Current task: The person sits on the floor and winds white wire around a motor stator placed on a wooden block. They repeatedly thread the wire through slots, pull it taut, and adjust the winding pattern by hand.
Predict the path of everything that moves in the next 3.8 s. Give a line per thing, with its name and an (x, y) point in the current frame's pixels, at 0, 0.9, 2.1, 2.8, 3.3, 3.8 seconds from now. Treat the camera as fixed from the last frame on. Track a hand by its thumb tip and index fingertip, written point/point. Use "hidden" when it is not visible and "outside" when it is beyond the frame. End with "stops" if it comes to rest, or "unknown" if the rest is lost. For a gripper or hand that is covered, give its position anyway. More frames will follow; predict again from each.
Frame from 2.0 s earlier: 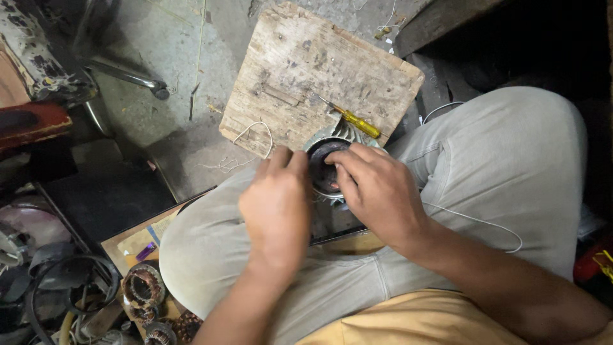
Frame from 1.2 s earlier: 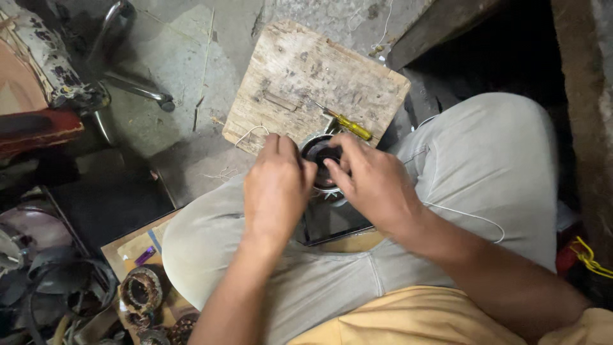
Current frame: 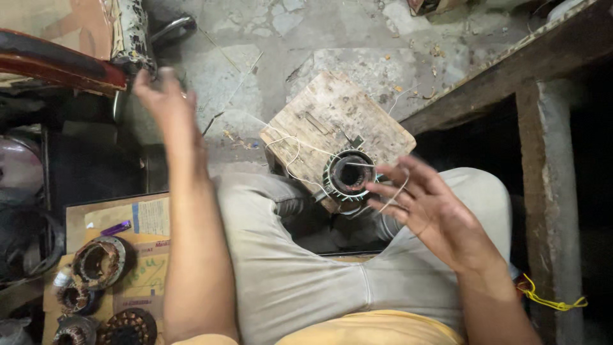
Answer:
white binding string: (324, 151) (345, 182) (346, 168) (376, 183) (370, 173) (329, 154)
left hand: (167, 72)/(147, 71) (213, 43)/(222, 45) (125, 70)/(137, 78) (339, 160)/(321, 156) (283, 164)/(287, 160) (138, 40)/(155, 46)
right hand: (439, 204)/(398, 163) (368, 186)/(343, 183) (513, 244)/(486, 216) (514, 241)/(451, 178) (455, 223)/(427, 185) (397, 205)/(389, 196)

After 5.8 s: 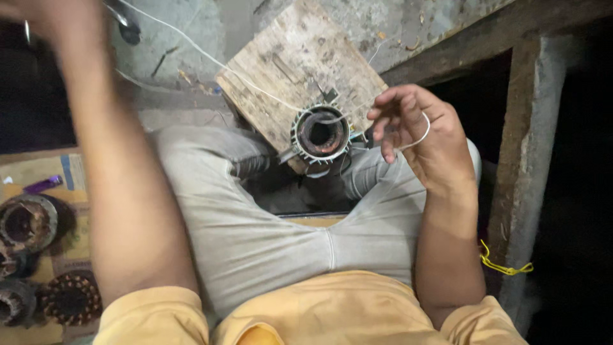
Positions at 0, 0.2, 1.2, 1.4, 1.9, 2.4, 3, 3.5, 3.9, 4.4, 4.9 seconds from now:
white binding string: (283, 102) (328, 122) (285, 109) (330, 139) (331, 127) (261, 81) (320, 124) (323, 123) (315, 122) (314, 111) (339, 110)
right hand: (409, 99)/(382, 102) (410, 94)/(378, 98) (377, 169)/(376, 160) (386, 182)/(382, 167) (387, 133)/(361, 127) (347, 150)/(337, 150) (345, 132)/(332, 120) (346, 116)/(336, 110) (320, 119)/(323, 110) (321, 112)/(319, 101) (339, 131)/(347, 121)

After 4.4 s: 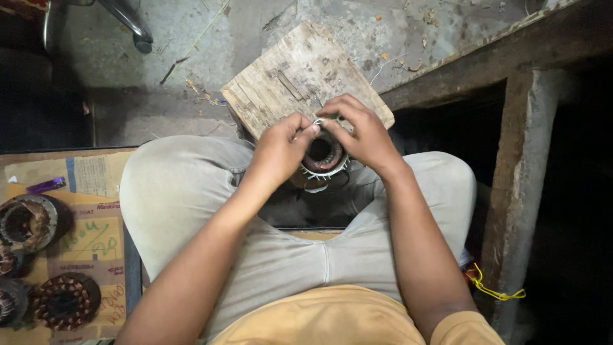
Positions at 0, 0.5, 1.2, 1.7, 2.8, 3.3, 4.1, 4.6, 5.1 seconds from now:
white binding string: (317, 123) (342, 123) (335, 124) (322, 129) (324, 143) (319, 142) (326, 134) (321, 140) (328, 141)
left hand: (314, 129)/(309, 132) (339, 128)/(332, 125) (335, 140)/(329, 132) (313, 132)/(316, 126) (316, 149)/(317, 143) (328, 142)/(324, 138) (323, 139)/(315, 138) stops
right hand: (324, 124)/(322, 114) (341, 144)/(349, 134) (338, 131)/(341, 128) (331, 144)/(334, 137) (333, 142)/(334, 136) (332, 136)/(332, 129) (330, 141)/(340, 129) (331, 145)/(329, 133) (324, 153)/(332, 141)

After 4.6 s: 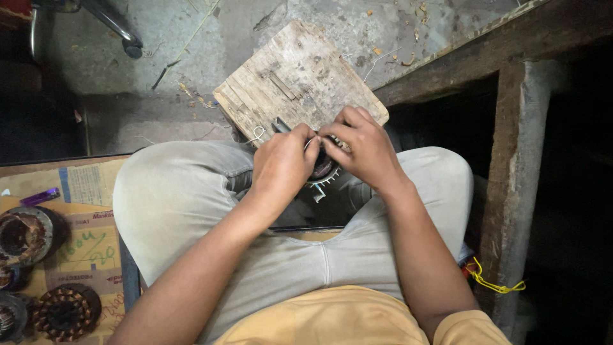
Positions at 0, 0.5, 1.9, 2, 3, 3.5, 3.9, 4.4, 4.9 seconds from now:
white binding string: (314, 139) (322, 140) (321, 139) (321, 140) (323, 140) (325, 142) (327, 142) (329, 141) (322, 140)
left hand: (317, 139)/(309, 140) (316, 138)/(313, 139) (317, 135)/(313, 136) (318, 136)/(312, 136) (317, 143)/(310, 144) (321, 164)/(310, 166) (313, 149)/(311, 152) (323, 150)/(323, 143) (327, 143)/(324, 143)
right hand: (325, 144)/(322, 132) (318, 153)/(325, 140) (326, 146)/(326, 137) (328, 144)/(328, 135) (333, 123)/(331, 124) (335, 110)/(332, 113) (343, 112)/(341, 111) (337, 124)/(335, 118) (333, 137)/(327, 109)

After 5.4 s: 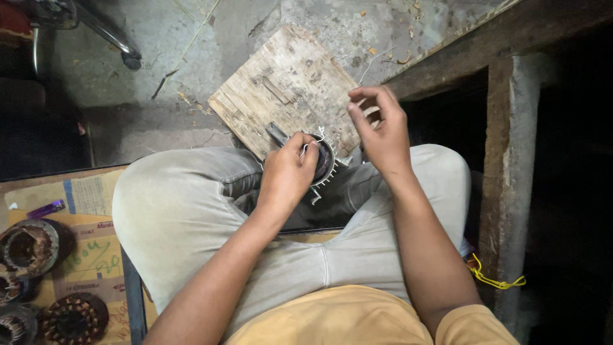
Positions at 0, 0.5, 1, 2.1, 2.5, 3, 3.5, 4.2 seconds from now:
white binding string: (318, 140) (315, 142) (315, 138) (316, 145) (316, 146) (322, 145) (324, 141) (323, 128)
left hand: (314, 144)/(312, 145) (313, 144)/(312, 143) (314, 146)/(310, 146) (312, 147)/(309, 147) (312, 145)/(316, 148) (310, 158)/(303, 158) (312, 156)/(303, 156) (307, 141)/(299, 146)
right hand: (349, 106)/(352, 93) (324, 146)/(318, 135) (319, 141)/(315, 125) (323, 148)/(328, 138) (322, 152)/(327, 141) (337, 136)/(342, 129) (368, 111)/(372, 106) (397, 119)/(400, 120)

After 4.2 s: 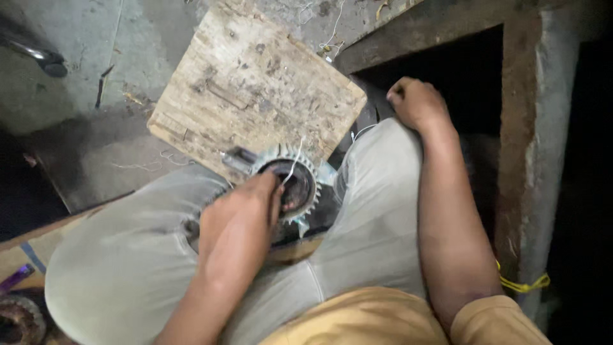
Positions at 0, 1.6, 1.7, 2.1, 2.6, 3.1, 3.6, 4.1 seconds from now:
white binding string: (293, 165) hidden (276, 220) (306, 184) (305, 149) (295, 130) (288, 102) (284, 104)
yellow-handled screwdriver: hidden hidden hidden hidden (372, 67) (312, 84) (298, 69) (298, 69)
right hand: (391, 96)/(394, 95) (281, 133)/(282, 142) (289, 135)/(290, 143) (334, 130)/(335, 141) (365, 72)/(367, 71) (326, 87)/(324, 71) (303, 100)/(300, 89) (292, 97)/(295, 86)

